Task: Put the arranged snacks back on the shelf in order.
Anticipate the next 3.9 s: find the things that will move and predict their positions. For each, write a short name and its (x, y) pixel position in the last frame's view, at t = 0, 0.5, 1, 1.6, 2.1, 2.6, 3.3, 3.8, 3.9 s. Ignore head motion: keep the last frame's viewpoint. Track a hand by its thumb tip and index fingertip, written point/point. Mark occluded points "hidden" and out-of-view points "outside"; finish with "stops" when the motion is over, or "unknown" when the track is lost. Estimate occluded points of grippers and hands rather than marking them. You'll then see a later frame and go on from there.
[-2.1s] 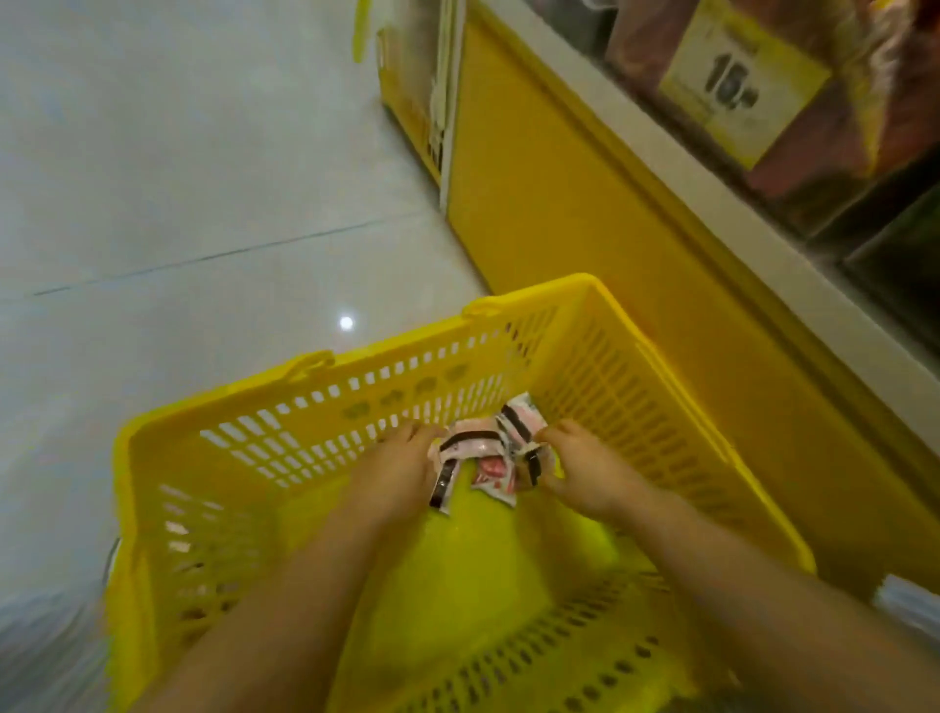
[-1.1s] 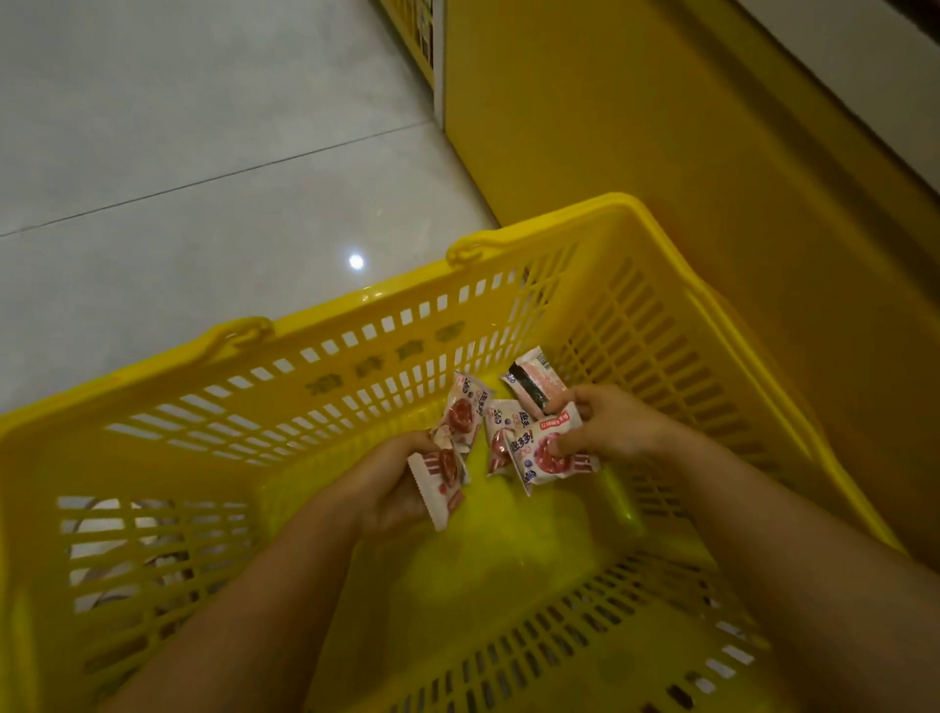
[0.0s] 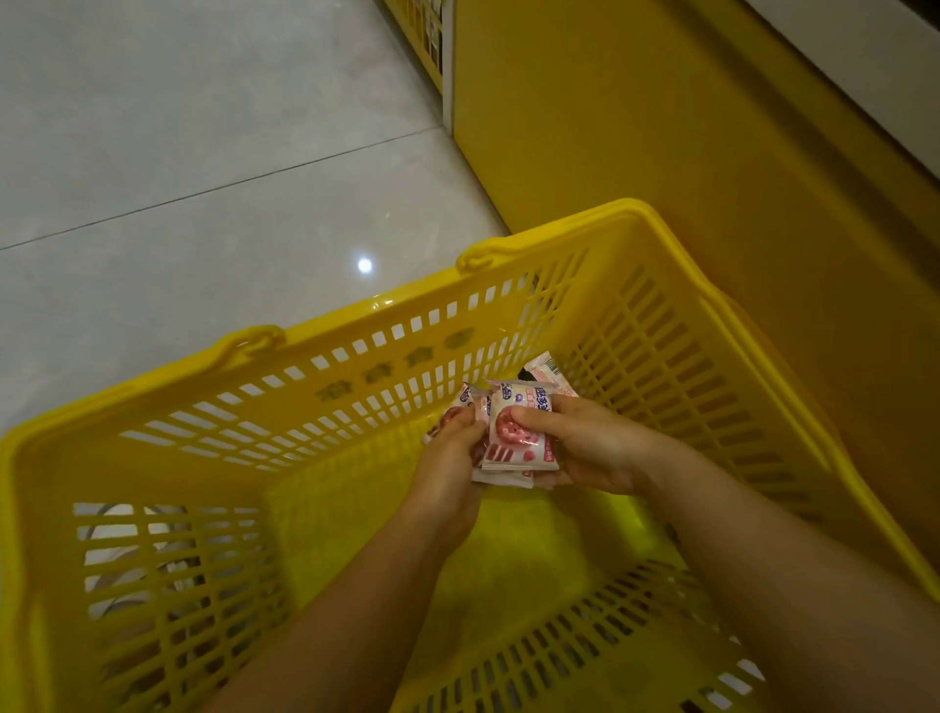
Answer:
pink and white snack packet: (545, 375) (545, 375) (545, 375) (545, 375) (545, 375) (560, 399) (531, 397) outside hidden
pink and white snack packet: (519, 429) (557, 449) (537, 489) (528, 475) (525, 462) (550, 491) (593, 493) hidden hidden
pink and white snack packet: (454, 416) (475, 420) (488, 440) (527, 455) (526, 445) (552, 436) (608, 437) hidden hidden
left hand: (491, 418)/(509, 400) (476, 435)/(445, 393) (479, 450)/(481, 447) (494, 436)/(519, 449) (488, 423)/(530, 429) (528, 392)/(567, 367) (529, 408)/(519, 376) unknown
right hand: (505, 416)/(502, 415) (551, 467)/(563, 457) (518, 493)/(516, 471) (513, 457)/(507, 453) (503, 448)/(507, 442) (548, 510)/(526, 453) (591, 530)/(585, 482) unknown

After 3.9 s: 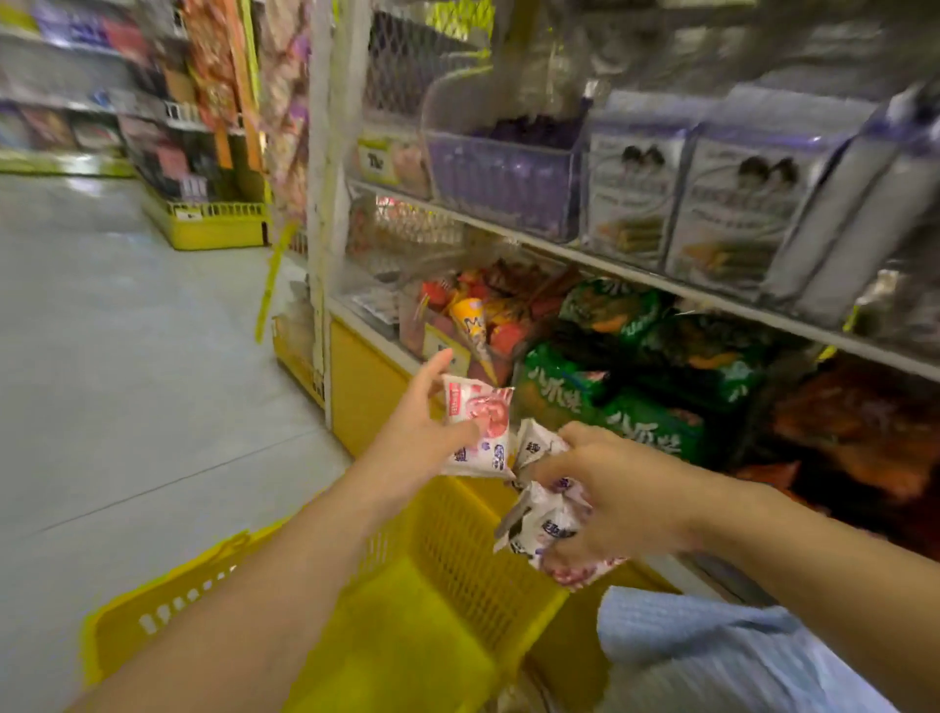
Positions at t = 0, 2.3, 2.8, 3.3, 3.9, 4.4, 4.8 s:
pink and white snack packet: (477, 426) outside outside hidden hidden hidden hidden
left hand: (481, 427)/(465, 355) outside outside outside outside outside outside

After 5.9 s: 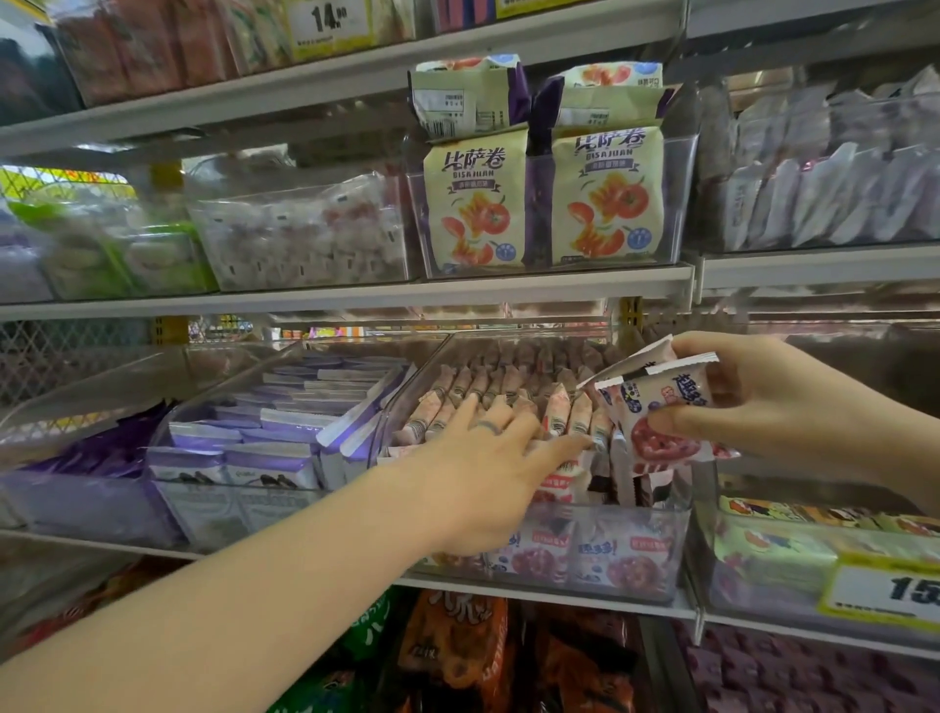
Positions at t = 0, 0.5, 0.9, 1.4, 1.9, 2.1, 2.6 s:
pink and white snack packet: (665, 413) (638, 442) (617, 455) (596, 476) (604, 491) (604, 491) hidden
pink and white snack packet: (561, 473) (539, 476) (519, 478) stops
left hand: (533, 479)/(589, 416) (579, 473)/(564, 449) (559, 469)/(534, 449) (553, 472)/(533, 436) (545, 476)/(557, 415) (534, 479)/(545, 422) (471, 468)/(457, 388)
right hand: (645, 421)/(631, 391) (619, 454)/(599, 386) (608, 463)/(586, 404) (587, 490)/(553, 411) (560, 510)/(565, 430) (527, 417)/(522, 409) (492, 443)/(495, 398)

